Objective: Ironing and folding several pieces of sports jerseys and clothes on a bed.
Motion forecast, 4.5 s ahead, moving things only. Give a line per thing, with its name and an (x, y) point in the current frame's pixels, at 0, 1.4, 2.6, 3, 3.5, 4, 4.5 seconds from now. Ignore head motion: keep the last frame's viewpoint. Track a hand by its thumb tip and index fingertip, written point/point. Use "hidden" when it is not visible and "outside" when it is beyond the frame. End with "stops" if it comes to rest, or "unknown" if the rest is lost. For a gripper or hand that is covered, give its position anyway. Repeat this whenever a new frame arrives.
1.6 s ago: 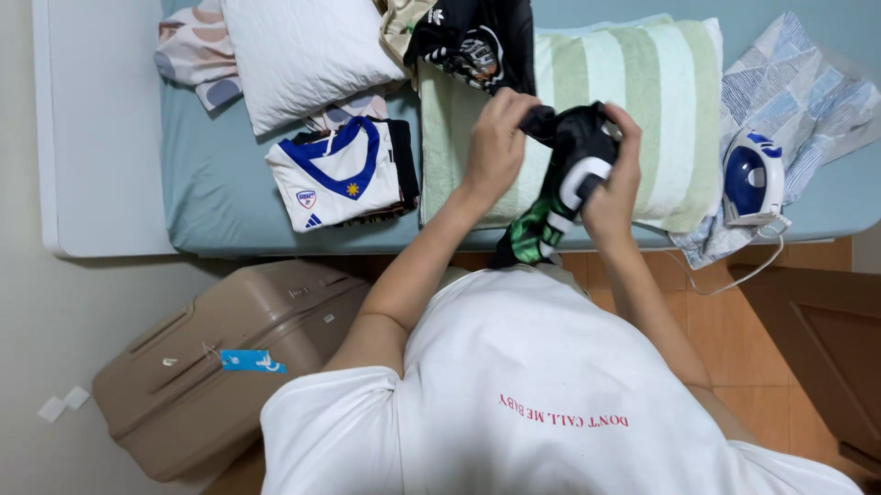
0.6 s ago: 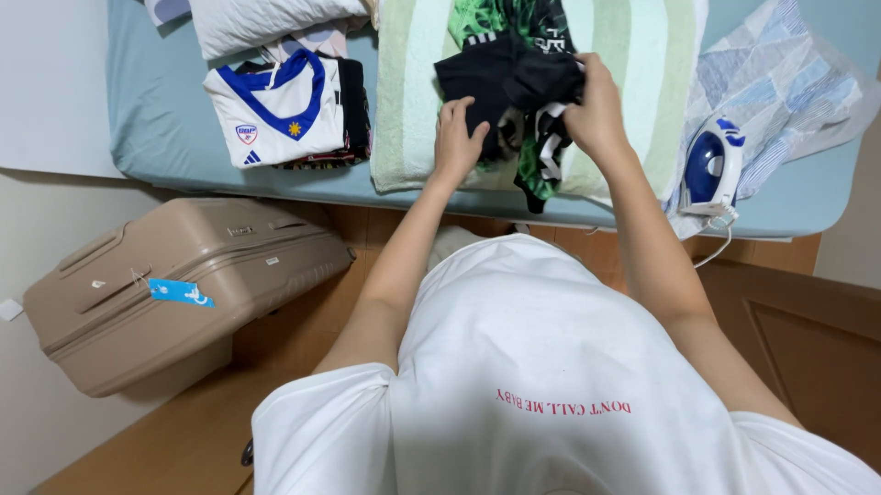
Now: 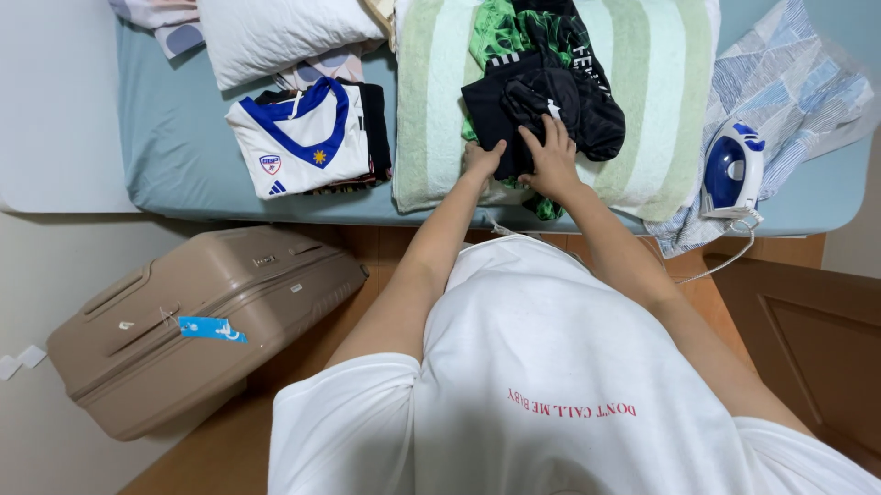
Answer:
black and green long-sleeve jersey: (557, 89) (520, 101) (484, 93) (523, 113) (531, 120) (615, 125) (592, 144)
black Adidas shorts with white stripes: (493, 107) (435, 126) hidden (409, 22) stops
left hand: (505, 142)/(483, 143) (404, 96)/(411, 104) unknown
right hand: (521, 185)/(520, 130) (519, 139)/(558, 118) (518, 73)/(519, 42) (588, 90)/(568, 55) (537, 183)/(564, 97) (833, 95)/(843, 116) (668, 108)/(745, 94)

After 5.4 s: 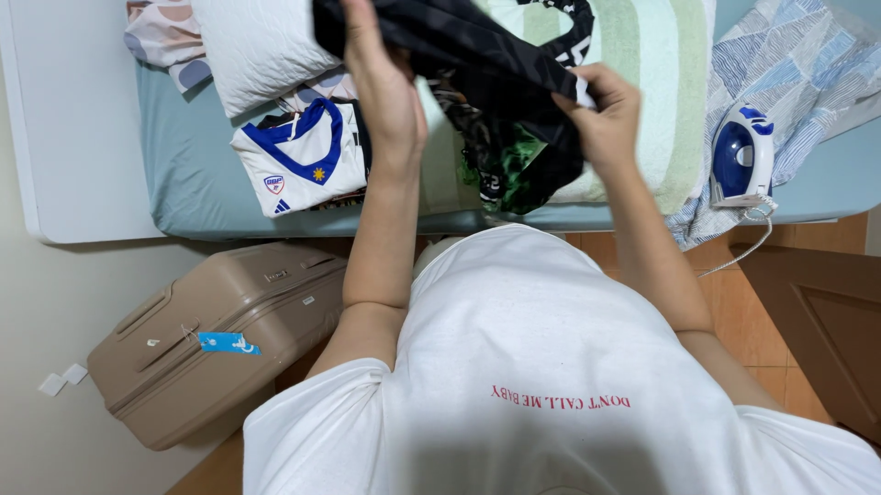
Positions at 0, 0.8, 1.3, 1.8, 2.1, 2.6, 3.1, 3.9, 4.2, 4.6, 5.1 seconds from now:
black and green long-sleeve jersey: (502, 96) (499, 84) (459, 74) (505, 54) (514, 63) (514, 63) (471, 84) (455, 93) (459, 96) (461, 95) (461, 108)
blue and white steam iron: (742, 157) (742, 157) (742, 157) (742, 157) (779, 134) (718, 124) (556, 76) (527, 59) (535, 60) (601, 111) (606, 110)
left hand: (357, 15)/outside outside/(445, 17) (527, 84)/(516, 55) (684, 108)/(680, 70) (791, 132)/(792, 100) (605, 94)/(576, 96) (509, 93)/(510, 111) (503, 106)/(499, 124) (498, 108)/(497, 118) (500, 108)/(499, 116) (492, 114)/(489, 122)
right hand: (557, 95)/(564, 81) (660, 56)/(664, 58) (607, 94)/(628, 66) (691, 113)/(707, 95) (793, 130)/(831, 120) (754, 104)/(768, 103) (563, 60)/(582, 38) (514, 37)/(537, 14) (522, 32)/(543, 10) (592, 90)/(615, 68) (606, 90)/(627, 62)

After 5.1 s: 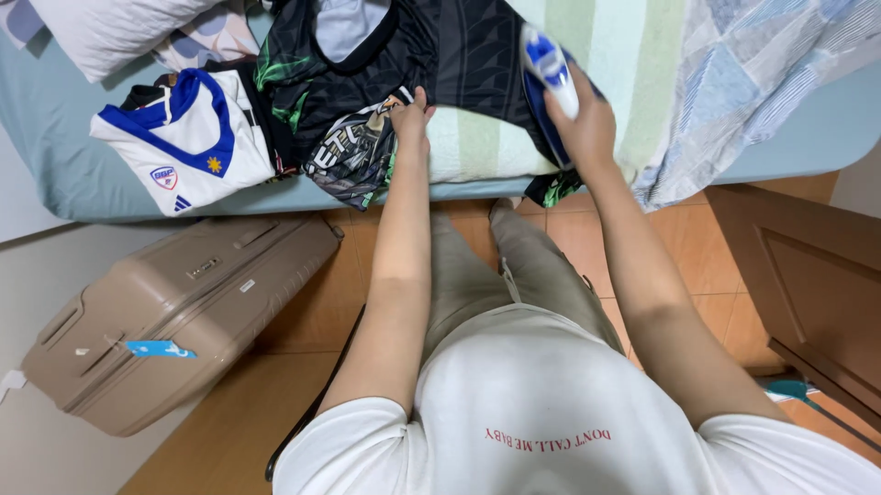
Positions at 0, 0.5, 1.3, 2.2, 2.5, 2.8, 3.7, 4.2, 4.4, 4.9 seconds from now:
black and green long-sleeve jersey: (383, 80) (398, 74) (368, 74) (352, 84) (352, 84) (352, 84) (352, 84) (371, 82) (371, 75) (391, 78)
blue and white steam iron: (551, 89) (579, 92) (559, 119) (504, 137) (489, 54) (487, 85) (495, 141) (572, 64) (595, 45) (583, 96)
left hand: (422, 84)/(419, 90) (357, 34)/(373, 38) (422, 30)/(416, 23) (463, 123)/(458, 129) (457, 126)/(451, 130) (452, 127)/(450, 132) (437, 123)/(438, 121) (491, 101)/(466, 102) (495, 96)/(478, 94) (564, 124)/(556, 118)
right hand: (546, 92)/(571, 55) (593, 111)/(614, 81) (561, 131)/(583, 102) (500, 164)/(517, 126) (470, 68)/(492, 31) (472, 108)/(491, 71) (487, 174)/(503, 136) (570, 100)/(602, 68) (600, 63)/(632, 32) (619, 124)/(636, 108)

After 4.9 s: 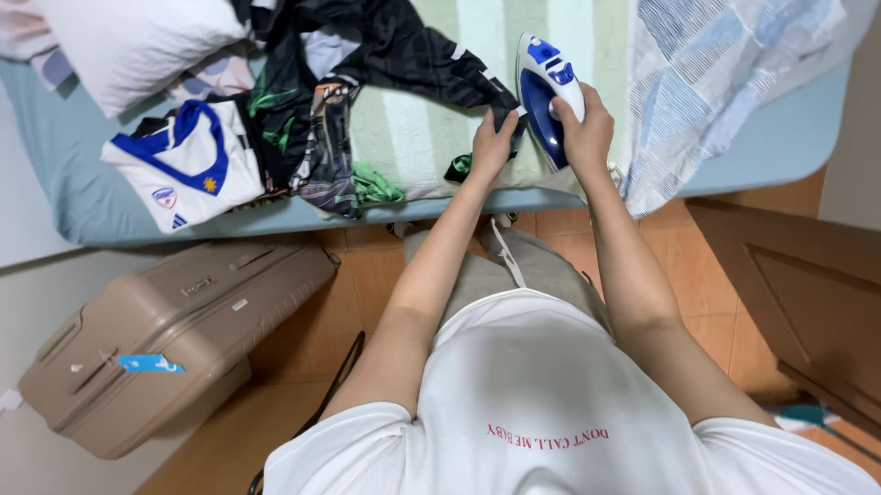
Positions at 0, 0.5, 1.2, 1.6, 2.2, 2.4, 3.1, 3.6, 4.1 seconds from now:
black and green long-sleeve jersey: (351, 76) (460, 83) (507, 81) (447, 87) (373, 115) (416, 116) (335, 174) (428, 134) (469, 88)
blue and white steam iron: (549, 99) (694, 106) (660, 119) stops
left hand: (515, 109)/(510, 107) (683, 94)/(671, 104) (711, 90)/(691, 93) (492, 106)/(473, 90) (416, 99)/(397, 77) (400, 82)/(380, 53) (322, 201)/(332, 173) (384, 97)/(358, 32) (437, 69)/outside
right hand: (560, 99)/(576, 84) (727, 93)/(742, 89) (725, 92)/(697, 95) (569, 65)/(568, 57) (444, 129)/(464, 95) (429, 146)/(459, 121) (392, 107)/(413, 49) (470, 88)/(470, 62) (473, 15)/outside

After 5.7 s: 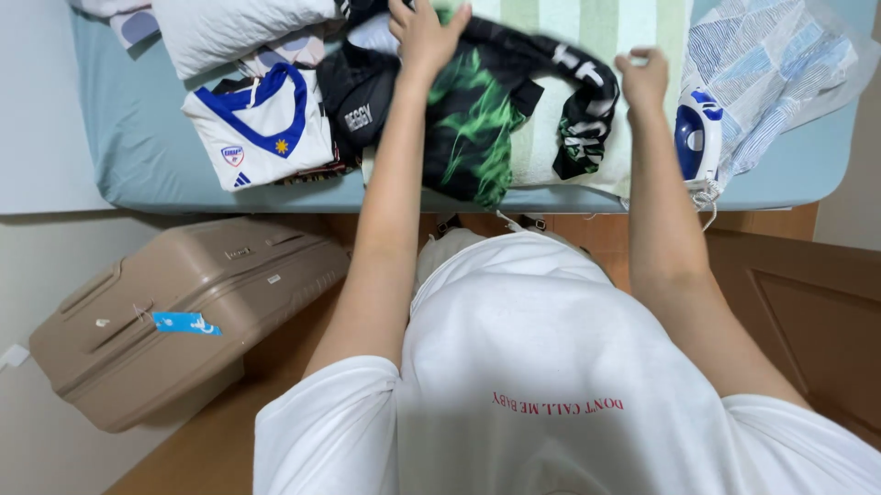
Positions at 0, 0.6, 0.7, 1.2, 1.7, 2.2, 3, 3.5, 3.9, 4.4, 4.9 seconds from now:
blue and white steam iron: (698, 138) (698, 138) (698, 138) (698, 138) (698, 138) (698, 138) (716, 121) (615, 111) (492, 54) (472, 90) (493, 66)
right hand: (613, 54)/(631, 45) (576, 108)/(594, 107) (611, 89)/(613, 92) (632, 80)/(649, 71) (629, 71)/(654, 48) (620, 136)/(616, 115) (721, 135)/(742, 126) (629, 126)/(646, 99) (490, 49)/(508, 27) (460, 101)/(481, 76) (481, 70)/(508, 49)

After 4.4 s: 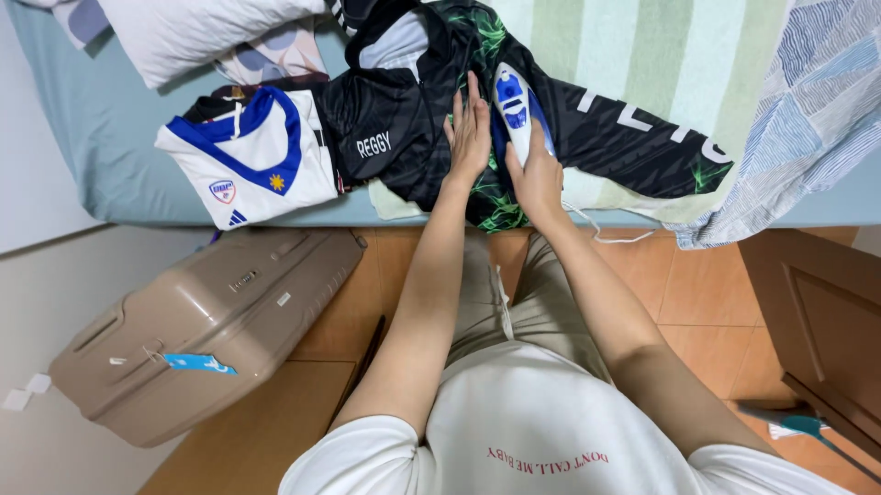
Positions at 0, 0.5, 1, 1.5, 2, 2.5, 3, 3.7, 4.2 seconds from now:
black and green long-sleeve jersey: (440, 117) (440, 117) (440, 117) (442, 109) (459, 124) (465, 128) (468, 132) (465, 135) (438, 149)
blue and white steam iron: (520, 121) (546, 88) (608, 101) (662, 165) (600, 111) (608, 191) (639, 198) (667, 205) (702, 214)
left hand: (482, 101)/(470, 72) (494, 108)/(473, 77) (507, 126)/(483, 82) (566, 72)/(546, 55) (524, 84)/(502, 68) (521, 72)/(507, 69) (553, 130)/(537, 79) (578, 169)/(577, 165) (653, 165)/(653, 150)
right hand: (510, 141)/(535, 110) (534, 100)/(567, 74) (600, 112)/(633, 95) (658, 180)/(694, 164) (597, 121)/(625, 100) (603, 204)/(630, 188) (643, 211)/(664, 199) (672, 224)/(691, 209) (708, 233)/(730, 215)

